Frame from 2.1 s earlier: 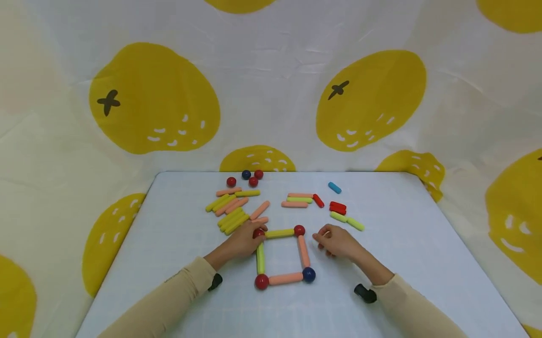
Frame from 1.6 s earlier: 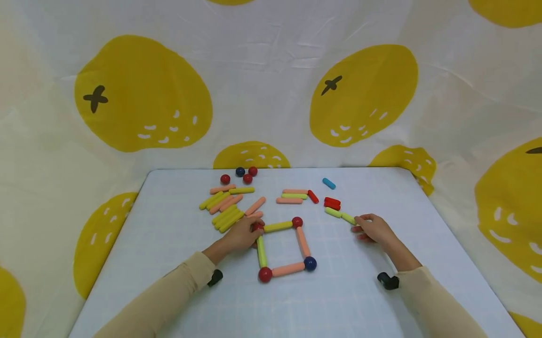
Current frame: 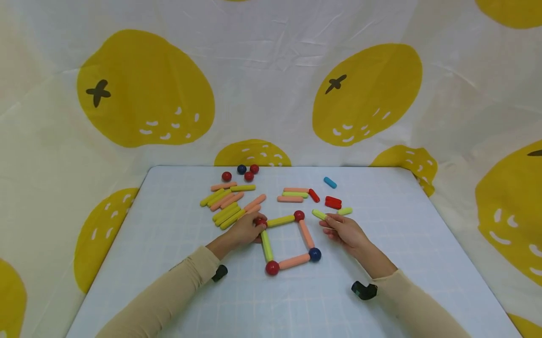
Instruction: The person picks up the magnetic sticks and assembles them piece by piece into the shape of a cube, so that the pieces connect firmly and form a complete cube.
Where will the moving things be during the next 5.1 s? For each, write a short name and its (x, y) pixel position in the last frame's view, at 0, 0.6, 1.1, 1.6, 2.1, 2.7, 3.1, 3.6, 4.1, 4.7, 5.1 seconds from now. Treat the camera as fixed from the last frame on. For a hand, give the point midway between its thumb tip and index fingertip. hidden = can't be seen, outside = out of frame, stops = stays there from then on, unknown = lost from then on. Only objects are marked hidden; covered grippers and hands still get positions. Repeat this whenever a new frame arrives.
short lime-green stick: (320, 215) (280, 228) (274, 230) (274, 231) (274, 232) (273, 231) (274, 226) stops
long pink stick: (290, 199) (290, 199) (290, 199) (290, 199) (290, 199) (290, 198) (300, 207) (297, 221) (311, 215) (324, 219) (326, 224)
left hand: (265, 225) (266, 228) (271, 233) (272, 235) (273, 235) (272, 235) (272, 229) stops
right hand: (326, 217) (287, 228) (278, 231) (287, 223) (307, 202) (301, 196) (312, 206) (310, 220) (325, 220) (329, 222) (318, 220)

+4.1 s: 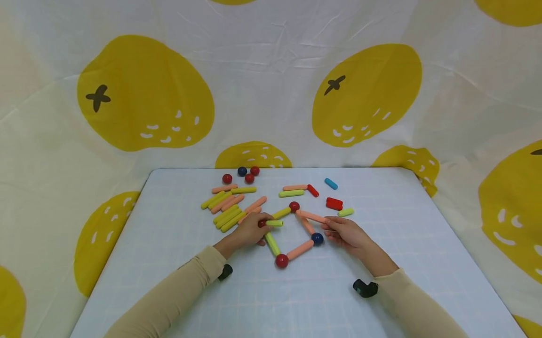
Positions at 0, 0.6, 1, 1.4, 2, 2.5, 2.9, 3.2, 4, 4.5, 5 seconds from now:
long pink stick: (311, 216) (324, 220) (326, 225) (328, 229) (335, 240) (335, 240) (334, 229) (335, 229) (344, 225) (306, 221) (298, 223)
right hand: (325, 222) (329, 223) (319, 221) (332, 225) (344, 236) (343, 235) (344, 225) (346, 227) (354, 226) (319, 219) (308, 225)

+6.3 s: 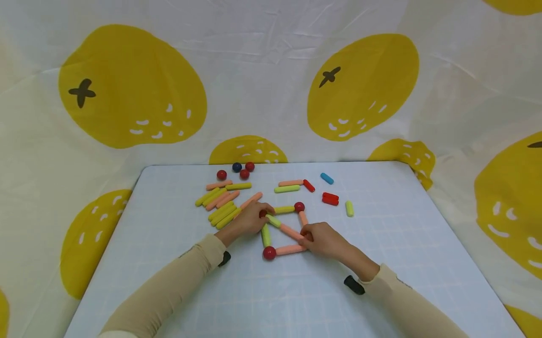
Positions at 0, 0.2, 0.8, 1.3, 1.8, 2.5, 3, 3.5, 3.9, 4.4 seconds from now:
square frame of magnetic sticks and balls: (285, 232) (283, 235) (282, 244) stops
short lime-green stick: (274, 221) (273, 225) (269, 232) stops
long pink stick: (291, 233) (289, 239) (287, 249) stops
long lime-green stick: (287, 189) (287, 189) (287, 189) (285, 189) (280, 188) (266, 205) (259, 212) stops
left hand: (270, 218) (269, 221) (265, 225) (263, 225) (263, 224) (260, 221) (262, 222) (262, 220) (235, 194) (211, 167)
right hand: (299, 244) (296, 250) (300, 204) (297, 186) (290, 186) (269, 200) (256, 209) (254, 215) (256, 216) (258, 218)

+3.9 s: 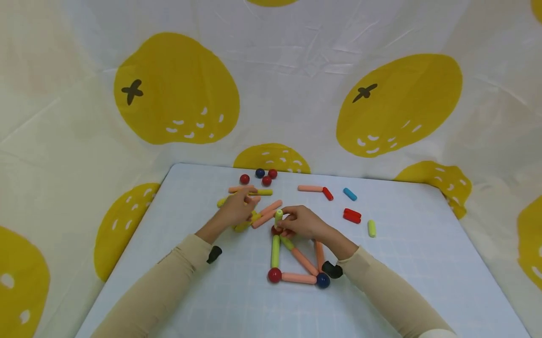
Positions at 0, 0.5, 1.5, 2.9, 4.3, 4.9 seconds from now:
red magnetic ball: (245, 179) (245, 179) (247, 177) (282, 209) (286, 207) (287, 205)
left hand: (257, 199) (236, 170) (249, 177) (282, 210) (268, 230) (262, 232)

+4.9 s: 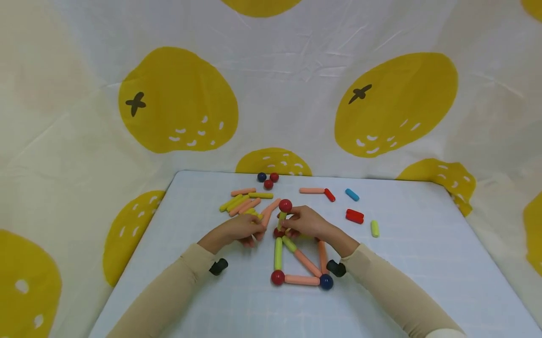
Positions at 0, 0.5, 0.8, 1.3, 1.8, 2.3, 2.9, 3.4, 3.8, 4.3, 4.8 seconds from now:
square frame of magnetic sticks and balls: (301, 257) (301, 257) (301, 257) (301, 257) (301, 257) (301, 257) (301, 257) (301, 252) (302, 240) stops
short lime-green stick: (290, 244) (290, 244) (290, 244) (290, 244) (290, 244) (290, 244) (290, 244) (290, 240) (291, 229) stops
long pink stick: (307, 263) (307, 263) (307, 263) (307, 263) (307, 263) (307, 263) (307, 263) (307, 258) (308, 245) stops
red magnetic ball: (285, 206) (281, 204) (282, 204) (279, 204) (278, 203) (279, 205) (284, 201) (283, 197) (284, 187) (284, 190) (283, 192)
long pink stick: (265, 220) (273, 224) (276, 224) (278, 227) (276, 225) (275, 227) (281, 222) (280, 217) (283, 208) (282, 211) (281, 213)
left hand: (263, 234) (271, 241) (273, 241) (279, 238) (275, 214) (279, 206) (284, 201) (283, 196) (284, 188) (284, 190) (283, 193)
right hand: (279, 224) (278, 220) (278, 220) (277, 222) (278, 220) (285, 223) (311, 230) (312, 232) (313, 222) (309, 201) (297, 183)

